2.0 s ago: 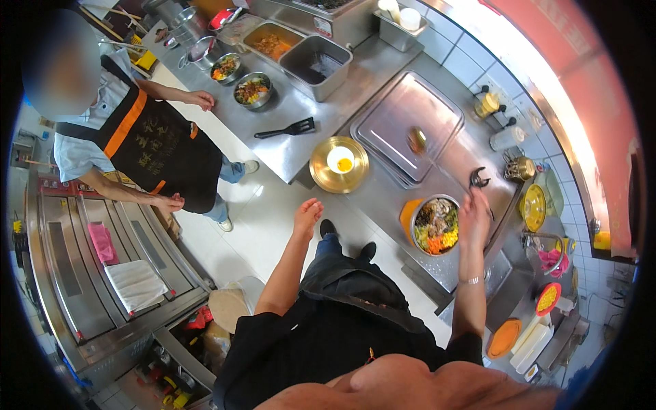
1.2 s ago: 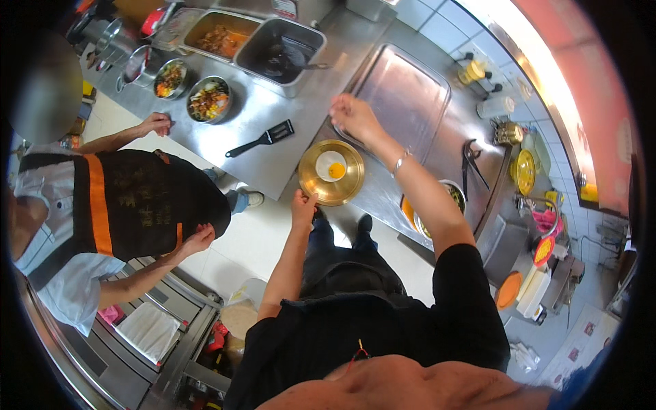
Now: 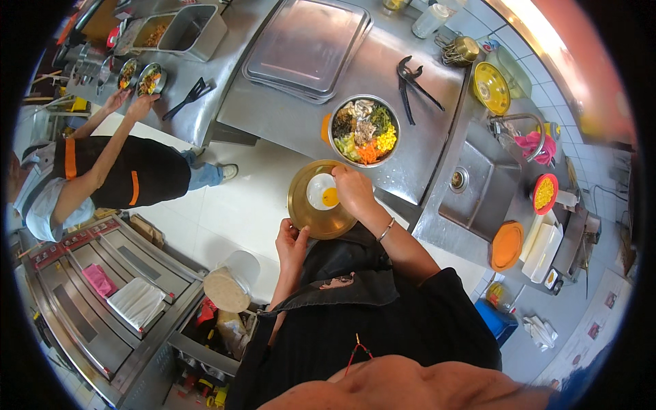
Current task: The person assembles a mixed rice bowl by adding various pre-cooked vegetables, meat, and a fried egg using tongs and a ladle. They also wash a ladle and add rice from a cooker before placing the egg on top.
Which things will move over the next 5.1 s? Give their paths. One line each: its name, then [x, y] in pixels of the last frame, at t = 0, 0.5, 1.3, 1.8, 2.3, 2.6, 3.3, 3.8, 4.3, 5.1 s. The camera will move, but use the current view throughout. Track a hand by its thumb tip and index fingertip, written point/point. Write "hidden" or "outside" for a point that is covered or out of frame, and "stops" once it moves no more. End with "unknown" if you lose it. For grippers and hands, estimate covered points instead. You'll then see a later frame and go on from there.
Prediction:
round gold plate: [323, 200] [326, 209] [332, 203] [334, 197] [337, 193] [334, 192] [316, 198] [318, 199] [346, 215] [432, 126]
small white dish with egg yolk: [323, 192] [324, 201] [332, 199] [333, 196] [342, 185] [370, 172] [362, 133] stops
left hand: [307, 227]/[301, 224] [306, 231]/[301, 230] [308, 225]/[303, 223] [309, 222]/[304, 218] [312, 219]/[307, 216] [309, 219]/[303, 215] [296, 230]/[290, 226] [298, 232]/[292, 226] [317, 234]/[313, 228] [318, 195]/[316, 190]
right hand: [341, 179]/[339, 176] [334, 188]/[339, 188] [338, 189]/[338, 189] [337, 183]/[333, 183] [357, 168]/[345, 168] [389, 156]/[374, 152] [370, 120]/[362, 122] [396, 133]/[394, 127] [380, 201]/[382, 195] [448, 141]/[443, 145]

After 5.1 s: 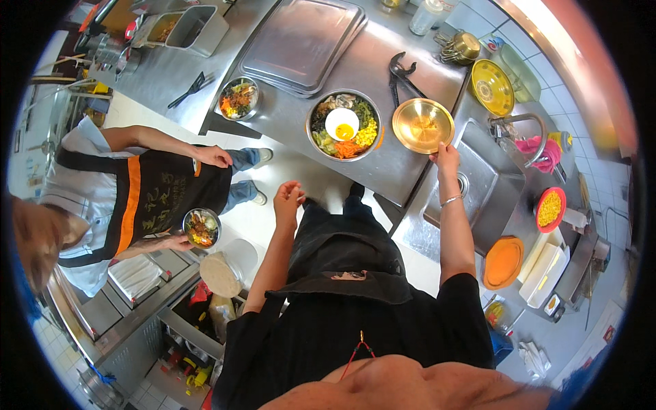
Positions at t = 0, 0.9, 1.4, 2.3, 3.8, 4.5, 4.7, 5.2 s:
left hand: [297, 187]/[297, 182] [321, 141]/[316, 140] [305, 164]/[306, 161] [320, 197]/[321, 194] [329, 205]/[329, 203] [297, 158]/[298, 154] [298, 137]/[297, 133] [307, 137]/[307, 134]
right hand: [441, 142]/[436, 146] [424, 173]/[425, 166] [387, 171]/[385, 165] [371, 156]/[367, 151] [365, 102]/[362, 100] [385, 164]/[383, 160] [385, 148]/[385, 143] [381, 150]/[384, 146]

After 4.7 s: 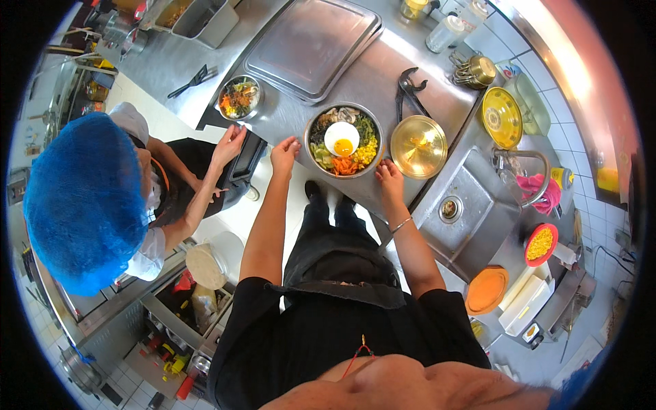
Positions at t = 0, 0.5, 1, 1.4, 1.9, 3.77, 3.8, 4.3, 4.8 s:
small white dish with egg yolk: [342, 139] [343, 146] [341, 157] [349, 140] [430, 5] hidden hidden hidden hidden
large mixed rice bowl on an orange base: [343, 140] [345, 147] [343, 156] [351, 139] [431, 6] outside outside outside hidden
left hand: [296, 143]/[296, 138] [305, 143]/[306, 139] [306, 149]/[307, 146] [309, 131]/[310, 129] outside [375, 107]/[378, 97] [375, 119]/[378, 109] [327, 238]/[335, 223] [293, 293]/[298, 281]
right hand: [384, 165]/[384, 159] [380, 166]/[383, 161] [375, 177]/[378, 170] [387, 163]/[388, 157] [466, 46]/[464, 43] [412, 136]/[409, 130] [406, 148]/[403, 141] [409, 179]/[404, 177] [383, 203]/[380, 201]

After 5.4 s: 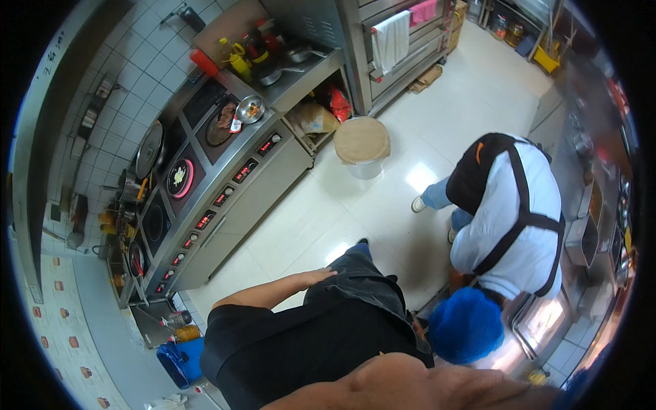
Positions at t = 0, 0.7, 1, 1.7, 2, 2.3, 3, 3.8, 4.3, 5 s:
red and white sauce packet: [236, 124] [228, 115] [227, 121] [365, 67] [425, 67] [468, 63] [564, 84] [575, 115] [583, 101] [583, 101]
left hand: [336, 270]/[332, 274] [239, 139]/[231, 140] [238, 144]/[235, 146] [362, 99]/[365, 100] [414, 88]/[418, 93] [455, 76]/[459, 77] [558, 86]/[557, 87] [571, 113]/[571, 111] [586, 93]/[591, 94] [608, 127]/[612, 132]
right hand: [416, 319]/[419, 317] [371, 235]/[372, 234] [362, 205]/[364, 204] [377, 108]/[379, 106] [422, 87]/[422, 86] [462, 78]/[463, 77] [535, 134]/[535, 135] [584, 133]/[586, 136] unknown

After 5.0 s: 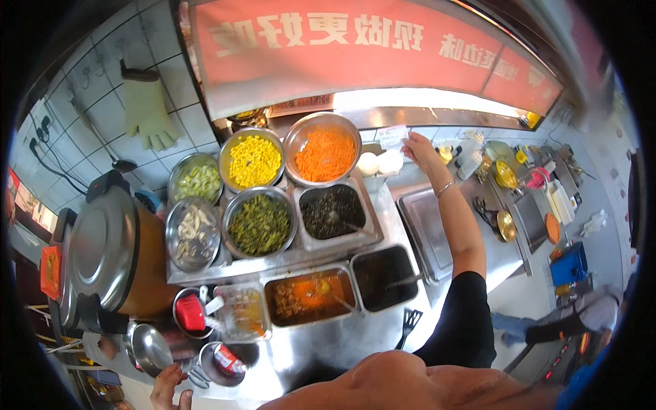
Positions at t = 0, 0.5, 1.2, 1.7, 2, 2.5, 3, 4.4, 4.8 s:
white paper order slip: [392, 136] [387, 102] hidden hidden hidden hidden hidden hidden hidden
white paper order slip: hidden hidden hidden hidden hidden [421, 237] [467, 274] hidden [443, 296]
stack of steel trays: [428, 232] [428, 232] [428, 232] [428, 232] [428, 232] [428, 232] [428, 232] [427, 205] [426, 205]
left hand: [183, 380]/[178, 366] [235, 354]/[224, 335] outside outside outside outside [343, 403]/[345, 389] [394, 355]/[396, 341] [405, 352]/[409, 337]
right hand: [402, 139]/[399, 138] [381, 109]/[379, 108] [166, 13]/[167, 3] unknown

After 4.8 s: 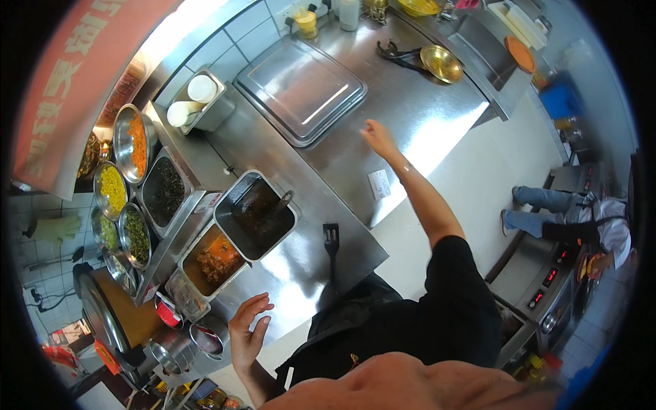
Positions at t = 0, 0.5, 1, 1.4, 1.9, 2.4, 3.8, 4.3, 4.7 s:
round gold plate: [442, 64] [442, 64] [442, 64] [442, 64] [442, 64] [442, 64] [442, 64] [421, 63] [431, 84]
white paper order slip: [379, 184] [342, 157] [342, 159] [342, 159] [342, 159] hidden hidden hidden hidden
black pot gripper tongs: [400, 56] [400, 56] [400, 56] [400, 56] [400, 56] [399, 55] [513, 165] [522, 198] [533, 236]
left hand: [270, 316]/[267, 300] [291, 320]/[295, 305] [353, 333]/[366, 321] [426, 302]/[441, 290] [430, 171]/[427, 162] [400, 80]/[400, 69] [447, 102]/[445, 105] [416, 78]/[420, 81] [415, 94]/[415, 94]
right hand: [362, 137]/[368, 124] [351, 179]/[363, 158] [406, 296]/[413, 289] [421, 306]/[429, 299] [462, 288]/[468, 281] [473, 258]/[477, 251] [492, 188]/[486, 194] [502, 217]/[491, 220] [511, 247]/[504, 245]

